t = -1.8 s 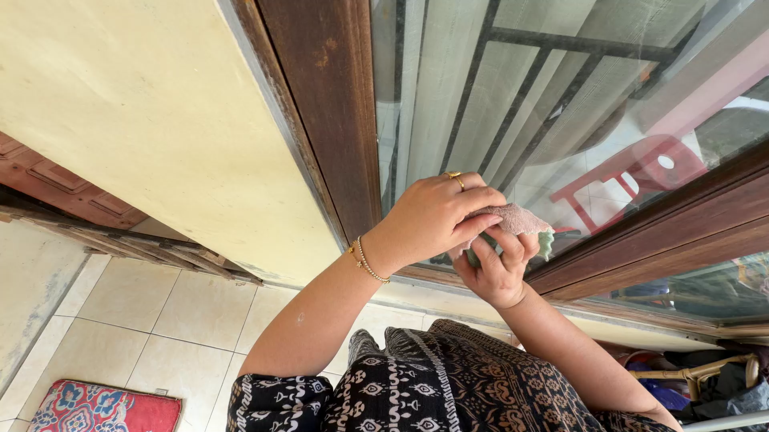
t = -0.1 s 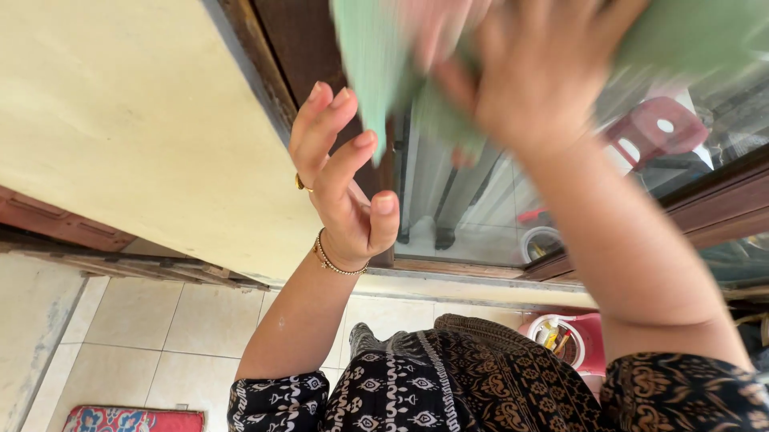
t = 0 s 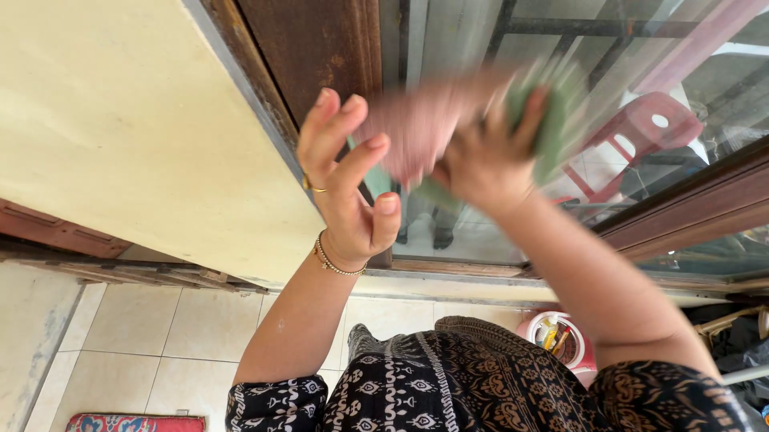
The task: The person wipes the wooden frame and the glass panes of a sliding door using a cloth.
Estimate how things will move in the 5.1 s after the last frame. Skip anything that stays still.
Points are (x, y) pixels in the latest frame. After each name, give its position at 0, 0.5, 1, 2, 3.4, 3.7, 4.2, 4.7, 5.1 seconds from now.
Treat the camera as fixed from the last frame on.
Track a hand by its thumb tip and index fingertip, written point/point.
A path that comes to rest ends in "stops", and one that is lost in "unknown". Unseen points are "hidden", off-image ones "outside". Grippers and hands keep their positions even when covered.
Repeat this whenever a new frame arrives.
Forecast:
pink and green cloth: (469, 120) (495, 192) (615, 70) hidden (229, 135) (301, 217) (337, 246) (377, 141) (437, 92)
left hand: (392, 192)/(385, 138) (408, 174)/(402, 125) (402, 173)/(394, 128) (407, 168)/(402, 138) (181, 235)/(128, 185) (198, 244)/(160, 203) (259, 250)/(239, 223) (267, 211)/(236, 165) (310, 187)/(278, 128)
right hand: (421, 165)/(433, 108) (455, 215)/(480, 165) (534, 112)/(616, 34) unknown

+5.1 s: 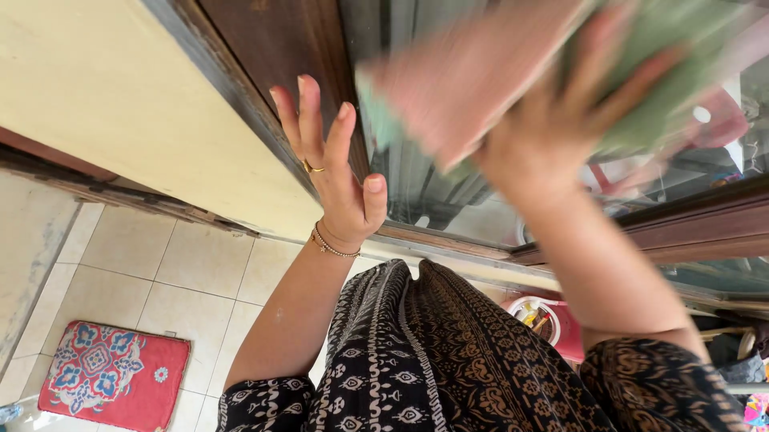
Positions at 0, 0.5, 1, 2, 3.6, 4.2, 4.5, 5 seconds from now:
pink and green cloth: (523, 74) (501, 195) (584, 82) hidden (296, 62) (376, 208) (411, 170) (497, 77)
left hand: (375, 176)/(348, 103) (416, 150)/(398, 99) (397, 130)/(381, 89) (395, 133)/(377, 85) (321, 203)/(258, 148) (309, 220)/(279, 180) (329, 210)/(300, 162) (385, 194)/(346, 131)
right hand: (468, 130)/(498, 57) (479, 206)/(492, 184) (617, 74)/(704, 18) unknown

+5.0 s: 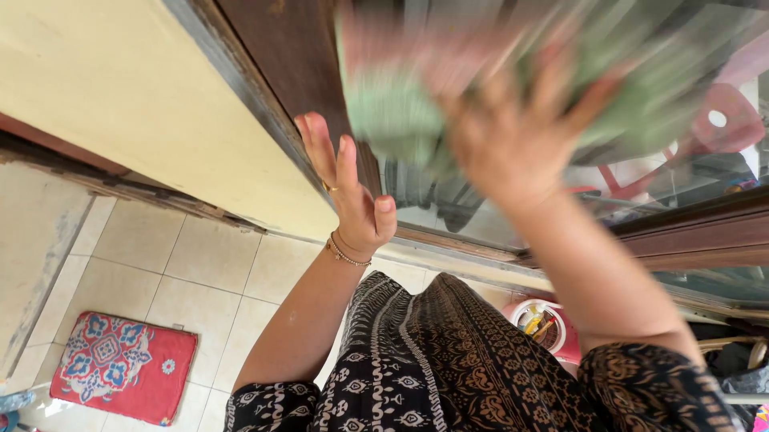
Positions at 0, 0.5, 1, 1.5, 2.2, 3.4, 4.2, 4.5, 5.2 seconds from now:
pink and green cloth: (499, 78) (495, 201) (616, 66) (526, 242) hidden hidden hidden outside (627, 263)
left hand: (384, 195)/(345, 132) (447, 197)/(435, 140) (493, 183)/(490, 125) (490, 179)/(491, 122) (518, 198)/(533, 138) (603, 224)/(637, 188) (673, 271)/(726, 242) (703, 266)/(762, 235) (648, 250)/(698, 232)
right hand: (474, 124)/(476, 81) (471, 211)/(484, 185) (674, 66)/outside (507, 235)/(542, 224) unknown

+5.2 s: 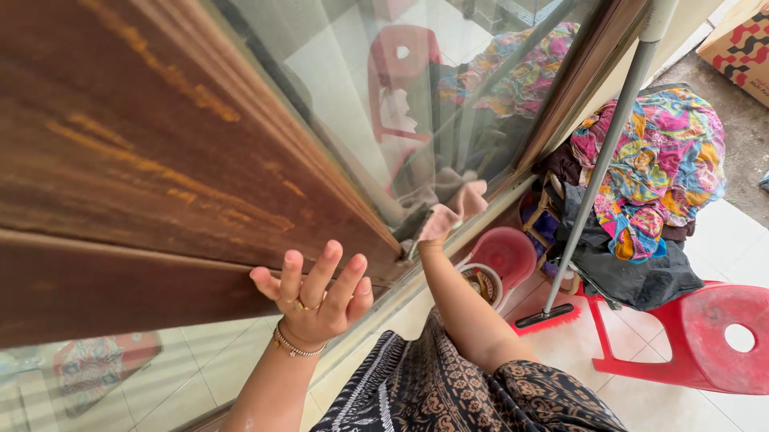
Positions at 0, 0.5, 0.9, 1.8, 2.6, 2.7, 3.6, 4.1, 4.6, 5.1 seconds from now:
pink and green cloth: (447, 214) (461, 161) (490, 72) (535, 95) (506, 165) (501, 170) (340, 121) (363, 267) (239, 245) (215, 319)
left hand: (362, 281)/(362, 253) (356, 278)/(361, 257) (350, 273)/(352, 253) (348, 277)/(352, 260) (349, 290)/(352, 274) (350, 288)/(353, 273) (297, 339)/(284, 306) (248, 355)/(229, 320) (190, 376)/(152, 347) (139, 430)/(69, 422)
right hand: (447, 186)/(464, 172) (441, 144)/(462, 122) (460, 76)/(484, 47) (493, 85)/(514, 61) (499, 142)/(512, 132) (491, 147)/(504, 137) (393, 202)/(399, 182) (340, 270)/(326, 253) (227, 279)/(191, 265) (202, 327)/(179, 320)

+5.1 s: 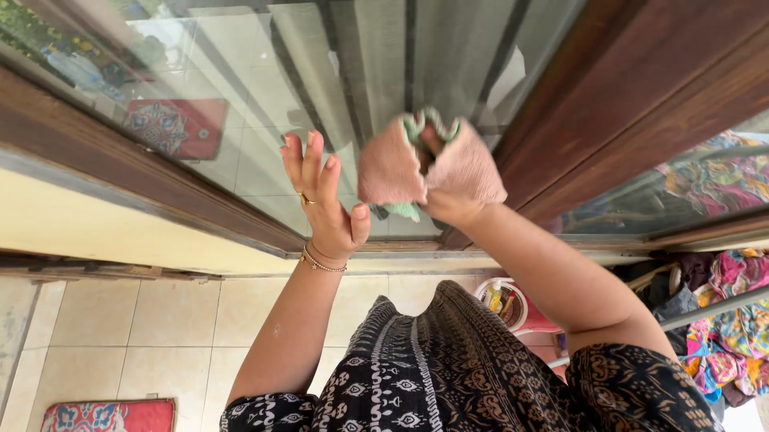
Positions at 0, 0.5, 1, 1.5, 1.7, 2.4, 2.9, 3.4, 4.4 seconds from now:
pink and green cloth: (428, 166) (403, 207) (384, 216) (370, 222) (323, 202) (291, 160) (310, 166) (331, 180) (365, 201)
left hand: (360, 202)/(333, 153) (334, 204)/(315, 165) (268, 241)/(230, 202) (260, 245)/(232, 213) (258, 234)/(234, 203) (240, 250)/(212, 212) (210, 210)/(174, 160) (217, 194)/(180, 144) (272, 186)/(232, 157)
right hand: (411, 164)/(402, 145) (387, 196)/(369, 184) unknown

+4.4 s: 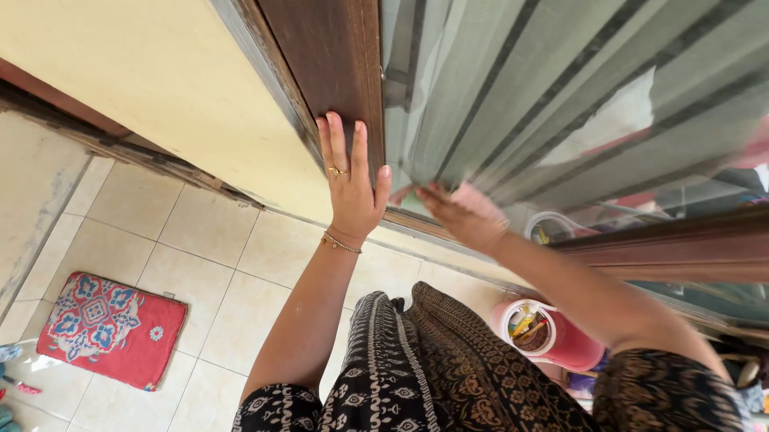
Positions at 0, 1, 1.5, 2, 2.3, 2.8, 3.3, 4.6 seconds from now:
pink and green cloth: (447, 200) (478, 229) (495, 227) (515, 224) (484, 239) (503, 160) (306, 95) (430, 225)
left hand: (382, 164)/(357, 123) (381, 165)/(353, 125) (375, 156)/(338, 118) (356, 152)/(314, 116) (352, 148)/(306, 116) (341, 155)/(309, 116) (305, 190)/(276, 154) (330, 207)/(304, 178)
right hand: (454, 213)/(428, 196) (485, 238)/(470, 224) unknown

